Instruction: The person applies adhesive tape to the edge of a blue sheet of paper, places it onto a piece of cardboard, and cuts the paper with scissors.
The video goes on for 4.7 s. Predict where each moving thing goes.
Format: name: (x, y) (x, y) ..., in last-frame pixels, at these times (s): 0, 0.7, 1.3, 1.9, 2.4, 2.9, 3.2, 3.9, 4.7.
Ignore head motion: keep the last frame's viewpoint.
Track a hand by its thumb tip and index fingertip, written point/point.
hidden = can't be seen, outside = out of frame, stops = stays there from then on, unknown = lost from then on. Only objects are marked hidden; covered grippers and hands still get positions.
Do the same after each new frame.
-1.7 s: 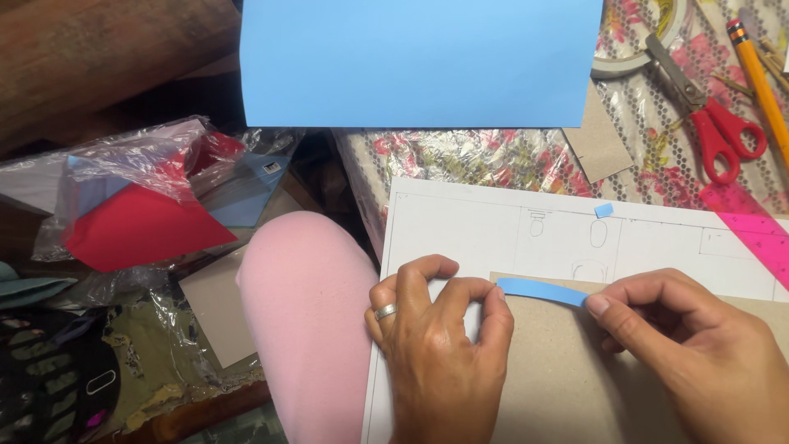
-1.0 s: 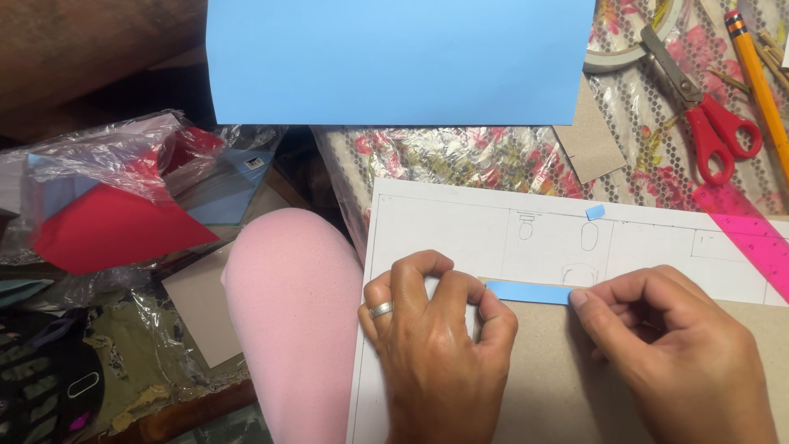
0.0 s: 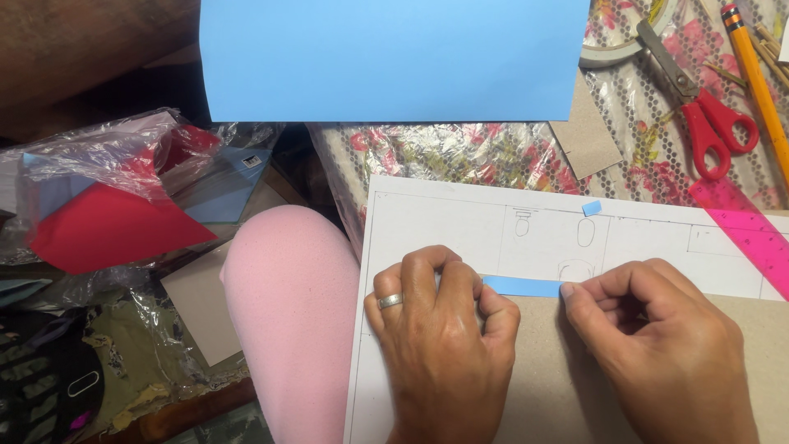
narrow blue paper strip: (526, 287) (524, 284) (523, 268) (526, 264) (527, 259) (529, 256) (550, 254) (550, 254) (522, 345)
large notched beige cardboard sheet: (586, 392) (586, 392) (586, 392) (586, 392) (586, 392) (586, 392) (586, 392) (646, 395) (680, 440)
left hand: (484, 297)/(474, 291) (484, 294)/(473, 287) (490, 275)/(473, 262) (489, 269)/(477, 257) (482, 268)/(460, 273) (570, 326)/(537, 251) (524, 313)/(495, 245) (526, 302)/(502, 243) (509, 404)/(521, 352)
right hand: (571, 295)/(590, 298) (569, 290)/(591, 298) (561, 268)/(594, 285) (563, 262)/(595, 286) (578, 264)/(629, 295) (583, 258)/(634, 281) (617, 267)/(624, 250) (659, 303)/(647, 253) outside

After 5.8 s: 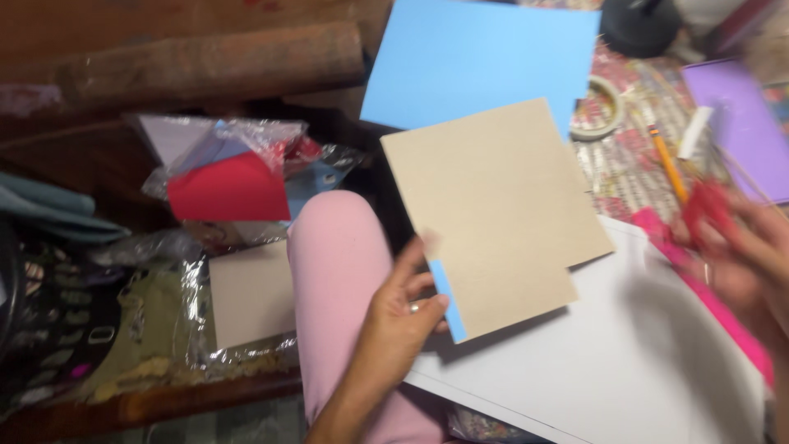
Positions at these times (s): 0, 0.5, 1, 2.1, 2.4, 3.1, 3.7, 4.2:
narrow blue paper strip: (448, 300) (484, 284) (483, 282) (487, 286) (486, 288) (485, 293) (487, 298) (491, 300)
large notched beige cardboard sheet: (493, 216) (531, 199) (531, 196) (538, 204) (538, 204) (535, 210) (539, 214) (544, 218)
red-handled scissors: (705, 220) (566, 409) (550, 397) (556, 403) (554, 402) (549, 405) (548, 399) (547, 394)
left hand: (446, 299)/(427, 241) (492, 310)/(488, 240) (491, 313)/(491, 237) (489, 313)/(495, 239) (490, 314)/(495, 241) (490, 320)/(495, 248) (489, 325)/(497, 256) (495, 332)/(500, 257)
right hand: (711, 236)/(706, 212) outside/(559, 414) outside/(545, 414) outside/(551, 415) outside/(548, 417) outside/(544, 422) outside/(542, 411) outside/(545, 402)

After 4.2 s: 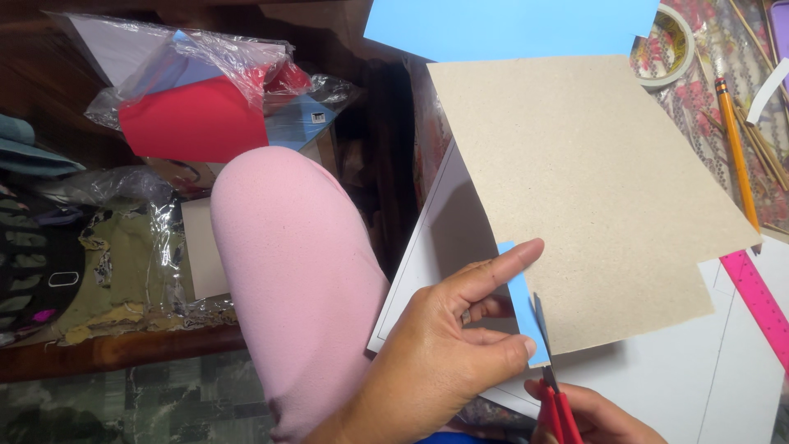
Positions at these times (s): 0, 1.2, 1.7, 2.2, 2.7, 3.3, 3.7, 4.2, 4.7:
narrow blue paper strip: (523, 303) (528, 321) (519, 323) (516, 325) (518, 326) (527, 344) (528, 344) (526, 345) (531, 356)
large notched beige cardboard sheet: (592, 200) (581, 210) (585, 210) (582, 212) (577, 208) (595, 234) (596, 229) (592, 230) (570, 224)
left hand: (532, 350)/(539, 250) (520, 300)/(527, 238) (511, 305)/(512, 244) (511, 311)/(514, 243) (512, 310)/(512, 241) (517, 324)/(524, 253) (519, 324)/(525, 254) (517, 327)/(528, 255) (520, 342)/(523, 257)
right hand: (552, 438)/(547, 391) (548, 439)/(537, 388) (538, 434)/(535, 390) (535, 434)/(530, 392) (541, 428)/(535, 396) (539, 420)/(535, 389) (545, 418)/(539, 392) (536, 424)/(538, 394) (535, 426)/(536, 390)

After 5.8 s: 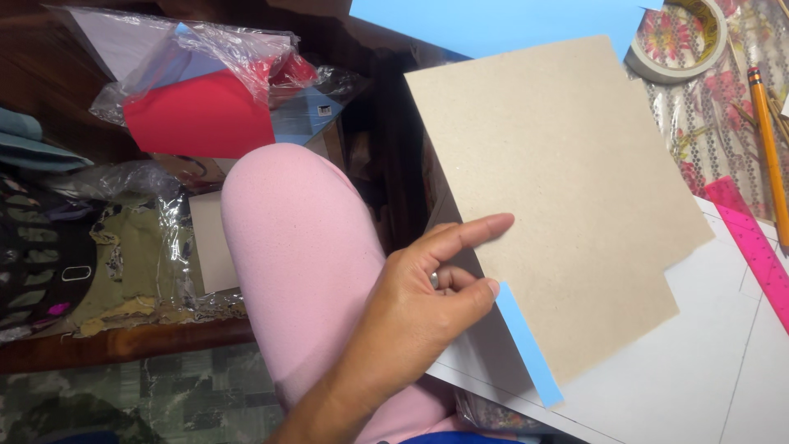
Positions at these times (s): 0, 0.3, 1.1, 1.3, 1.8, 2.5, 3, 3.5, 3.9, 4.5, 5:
narrow blue paper strip: (528, 344) (541, 373) (565, 387) (559, 385) (557, 388) (559, 390) (550, 396) (556, 404) (563, 409) (565, 411) (567, 418)
large notched beige cardboard sheet: (565, 203) (589, 197) (608, 207) (603, 209) (610, 210) (594, 209) (600, 224) (618, 231) (625, 234) (615, 236) (631, 250)
red-handled scissors: (583, 397) (589, 406) (575, 389) (574, 389) (569, 390) (560, 376) (554, 375) (559, 371) (563, 368) stops
left hand: (496, 293)/(507, 224) (515, 319)/(532, 247) (540, 336)/(555, 266) (537, 336)/(552, 266) (537, 334)/(552, 264) (528, 318)/(546, 254) (517, 303)/(536, 248) (527, 315)/(548, 266) (534, 326)/(558, 267) (525, 298)/(548, 231) (531, 313)/(561, 243)
right hand: (569, 431)/(550, 406) (610, 434)/(592, 422) (577, 434)/(565, 389) (572, 442)/(562, 393) outside/(560, 398) (565, 430)/(556, 389) (558, 439)/(545, 386) (562, 432)/(553, 376) (577, 423)/(557, 370) (567, 425)/(554, 370) (568, 411)/(556, 361)

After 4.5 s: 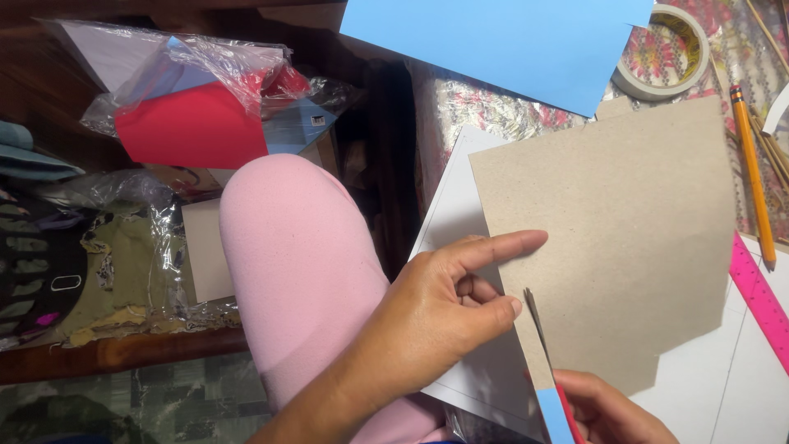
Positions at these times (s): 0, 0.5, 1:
narrow blue paper strip: (556, 422) (558, 429) (540, 425)
large notched beige cardboard sheet: (607, 247) (621, 261) (650, 257)
left hand: (517, 308)/(541, 241) (523, 323)/(554, 252) (521, 303)/(562, 236)
right hand: (559, 434)/(547, 379) (560, 420)/(548, 370) (565, 414)/(551, 366)

